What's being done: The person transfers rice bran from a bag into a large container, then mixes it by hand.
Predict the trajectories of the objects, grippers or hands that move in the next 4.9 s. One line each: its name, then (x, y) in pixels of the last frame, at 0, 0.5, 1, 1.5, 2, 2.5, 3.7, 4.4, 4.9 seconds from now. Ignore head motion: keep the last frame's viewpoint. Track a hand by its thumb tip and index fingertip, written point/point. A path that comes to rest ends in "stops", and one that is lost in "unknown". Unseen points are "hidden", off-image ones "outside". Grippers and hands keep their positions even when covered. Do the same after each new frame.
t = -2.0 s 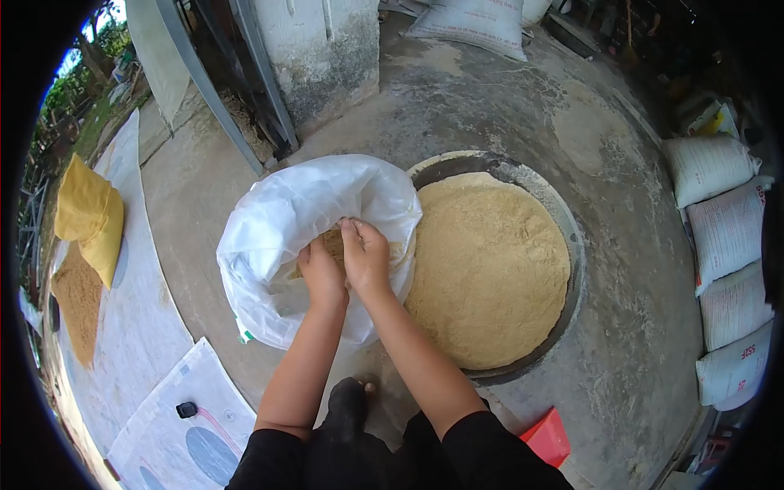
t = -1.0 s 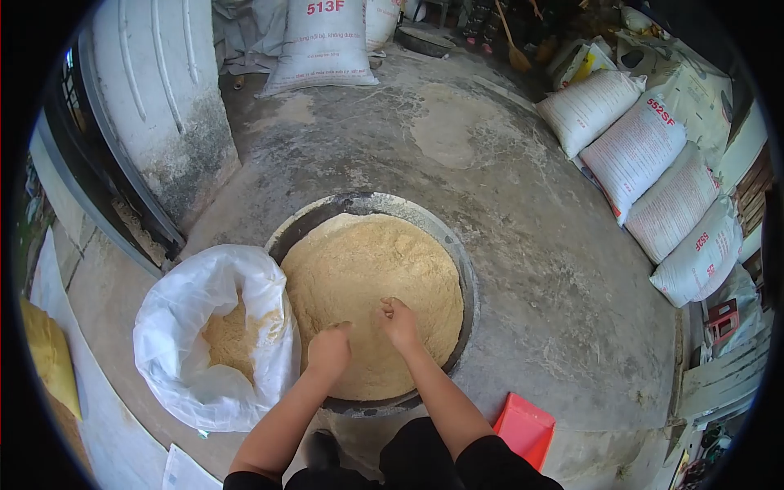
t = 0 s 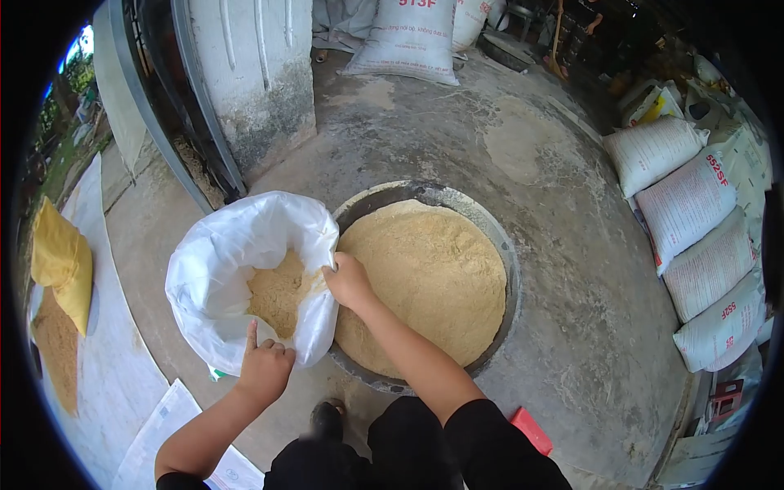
white plastic-lined sack of rice bran: (254, 284) (262, 286) (269, 286) (262, 289) (252, 289) (250, 289) (265, 289) (263, 297) (263, 297)
left hand: (281, 362)/(283, 363) (289, 358)/(293, 356) (382, 381)/(382, 347) (371, 368)/(370, 341) (332, 340)/(342, 318) (326, 331)/(329, 308) (394, 348)/(397, 320) (389, 267)/(374, 249) (381, 248)/(394, 251)
right hand: (324, 269)/(331, 266) (356, 270)/(365, 264) (482, 262)/(497, 252) (434, 214)/(445, 211) (368, 273)/(370, 257) (344, 346)/(334, 332) (437, 335)/(465, 328) (456, 281)/(468, 271) (439, 263)/(424, 256)

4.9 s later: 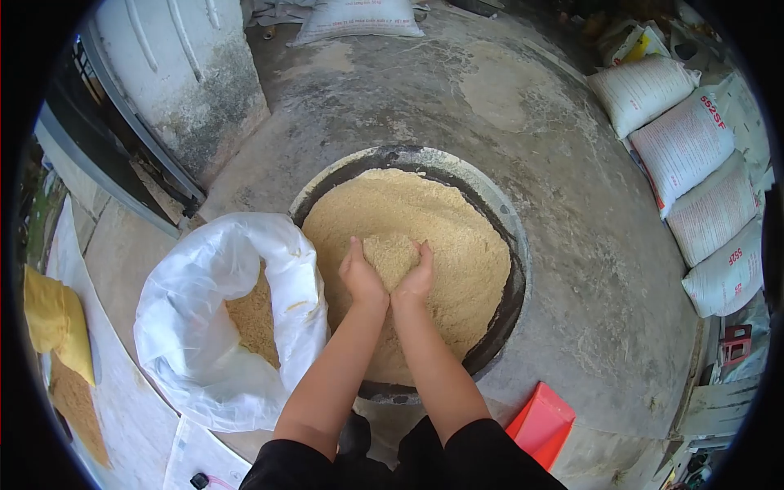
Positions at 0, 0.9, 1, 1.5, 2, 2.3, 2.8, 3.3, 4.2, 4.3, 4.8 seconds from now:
left hand: (354, 239)/(370, 239) (327, 316)/(319, 290) (372, 296)/(365, 279) (365, 266)/(382, 268) (212, 291)/(234, 284) (255, 299)/(256, 291) (383, 260)/(372, 243) (367, 243)/(383, 258) (331, 299)/(342, 296) (374, 284)/(380, 277) (391, 279)/(396, 284)
right hand: (428, 245)/(409, 238) (407, 248)/(390, 251) (437, 256)/(419, 260) (423, 269)/(403, 264) (277, 265)/(255, 274) (281, 278)/(280, 276) (442, 262)/(438, 259) (435, 252)/(423, 248) (414, 245)/(396, 252) (451, 254)/(433, 262) (435, 278)/(420, 280)

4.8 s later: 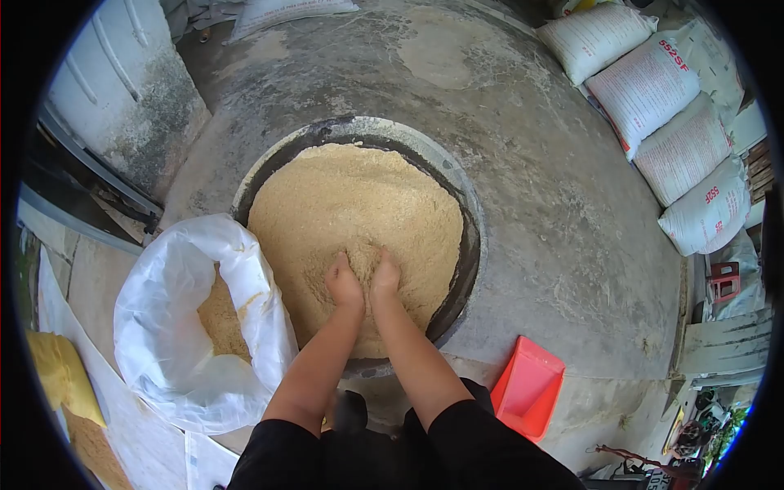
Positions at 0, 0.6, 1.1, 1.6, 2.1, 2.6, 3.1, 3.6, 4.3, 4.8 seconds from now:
left hand: (341, 253)/(349, 258) (193, 266)/(213, 258) (207, 281)/(212, 267) (329, 227)/(319, 217) (312, 221)/(328, 218) (175, 301)/(185, 291) (333, 239)/(326, 230) (333, 239)/(348, 240) (181, 320)/(192, 309) (296, 343)/(289, 320)
right hand: (387, 245)/(373, 249) (259, 232)/(247, 234) (236, 248)/(229, 258) (401, 215)/(387, 223) (370, 211)/(359, 211) (189, 286)/(188, 287) (394, 217)/(381, 225) (375, 231)/(361, 231) (200, 289)/(198, 296) (402, 189)/(414, 174)

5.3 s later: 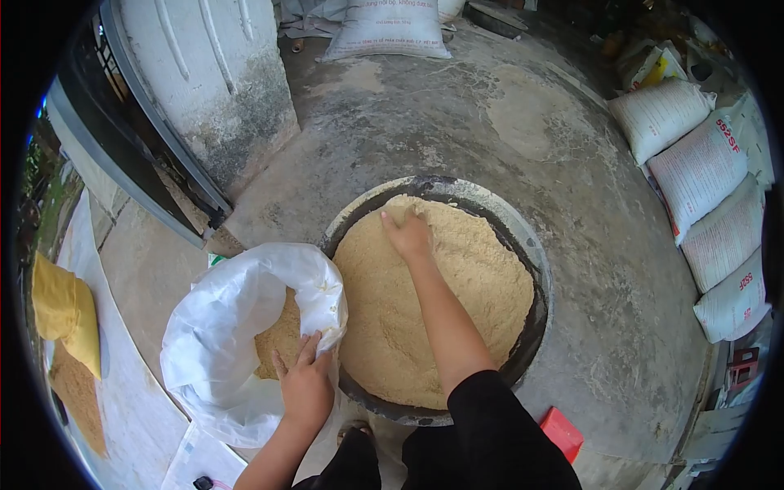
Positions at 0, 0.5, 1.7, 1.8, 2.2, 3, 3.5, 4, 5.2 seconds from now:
left hand: (322, 366)/(327, 354) (311, 357)/(324, 344) (320, 357)/(330, 346) (318, 359)/(328, 347) (318, 360)/(330, 347) (314, 359)/(326, 343) (319, 362)/(328, 351) (322, 361)/(333, 353) (337, 360)/(337, 354)
right hand: (386, 217)/(412, 208) (347, 300)/(353, 285) (440, 362)/(432, 357) (456, 333)/(449, 322) (478, 295)/(496, 278) (364, 301)/(360, 293) (394, 371)/(382, 347) (432, 315)/(427, 301) (485, 345)/(491, 339)

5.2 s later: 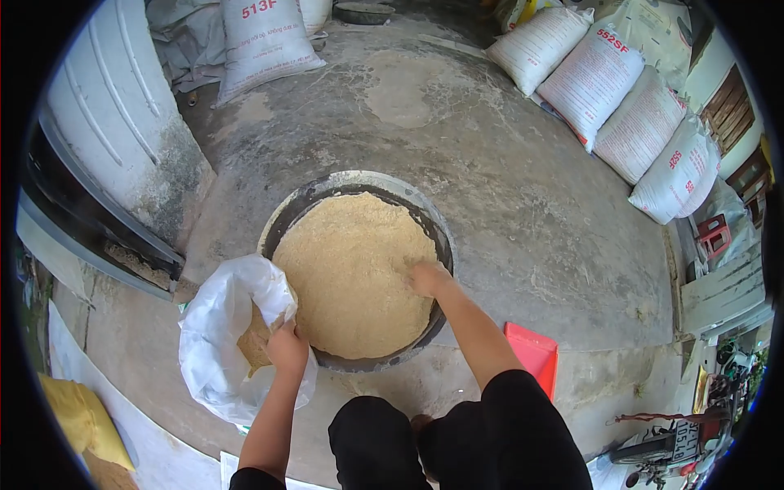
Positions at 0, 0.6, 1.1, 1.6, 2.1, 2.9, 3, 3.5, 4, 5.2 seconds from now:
left hand: (296, 328)/(294, 325) (358, 285)/(349, 274) (337, 271)/(346, 266) (227, 328)/(236, 317) (315, 288)/(318, 282) (307, 288)/(319, 281) (281, 301)/(293, 292) (224, 346)/(224, 340) (315, 292)/(318, 285) (223, 329)/(231, 316)
right hand: (405, 283)/(410, 278) (388, 242)/(385, 245) (377, 250)/(363, 254) (264, 283)/(250, 295) (350, 243)/(341, 254) (348, 258)/(334, 267) (319, 266)/(307, 276) (233, 314)/(236, 323) (348, 240)/(343, 247) (255, 290)/(244, 300)

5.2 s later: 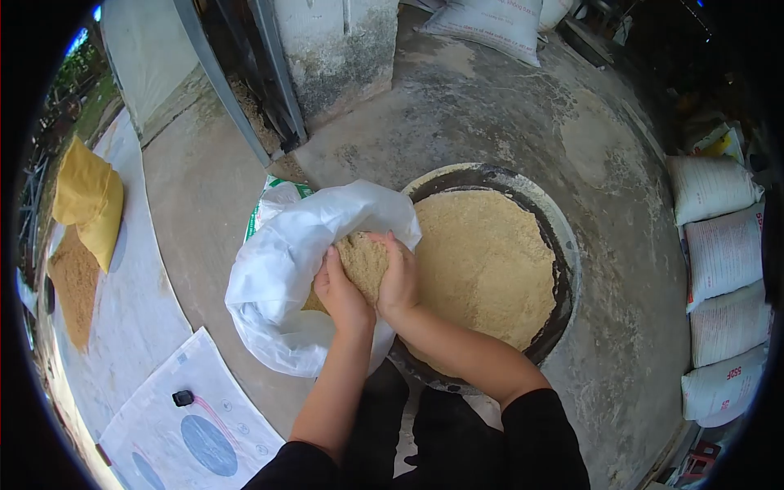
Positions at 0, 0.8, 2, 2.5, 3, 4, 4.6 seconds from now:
white plastic-lined sack of rice bran: (316, 276) (311, 224) (317, 259) stops
left hand: (328, 251)/(347, 242) (301, 151)/(296, 152) (463, 269)/(476, 270) (325, 228)/(350, 220) (448, 260)/(455, 253) (398, 231)/(423, 231) (392, 244)/(388, 224)
right hand: (396, 235)/(370, 234) (349, 165)/(356, 158) (504, 280)/(486, 275) (391, 209)/(367, 222) (513, 243)/(490, 242) (476, 227)/(443, 226) (465, 215)/(435, 222)

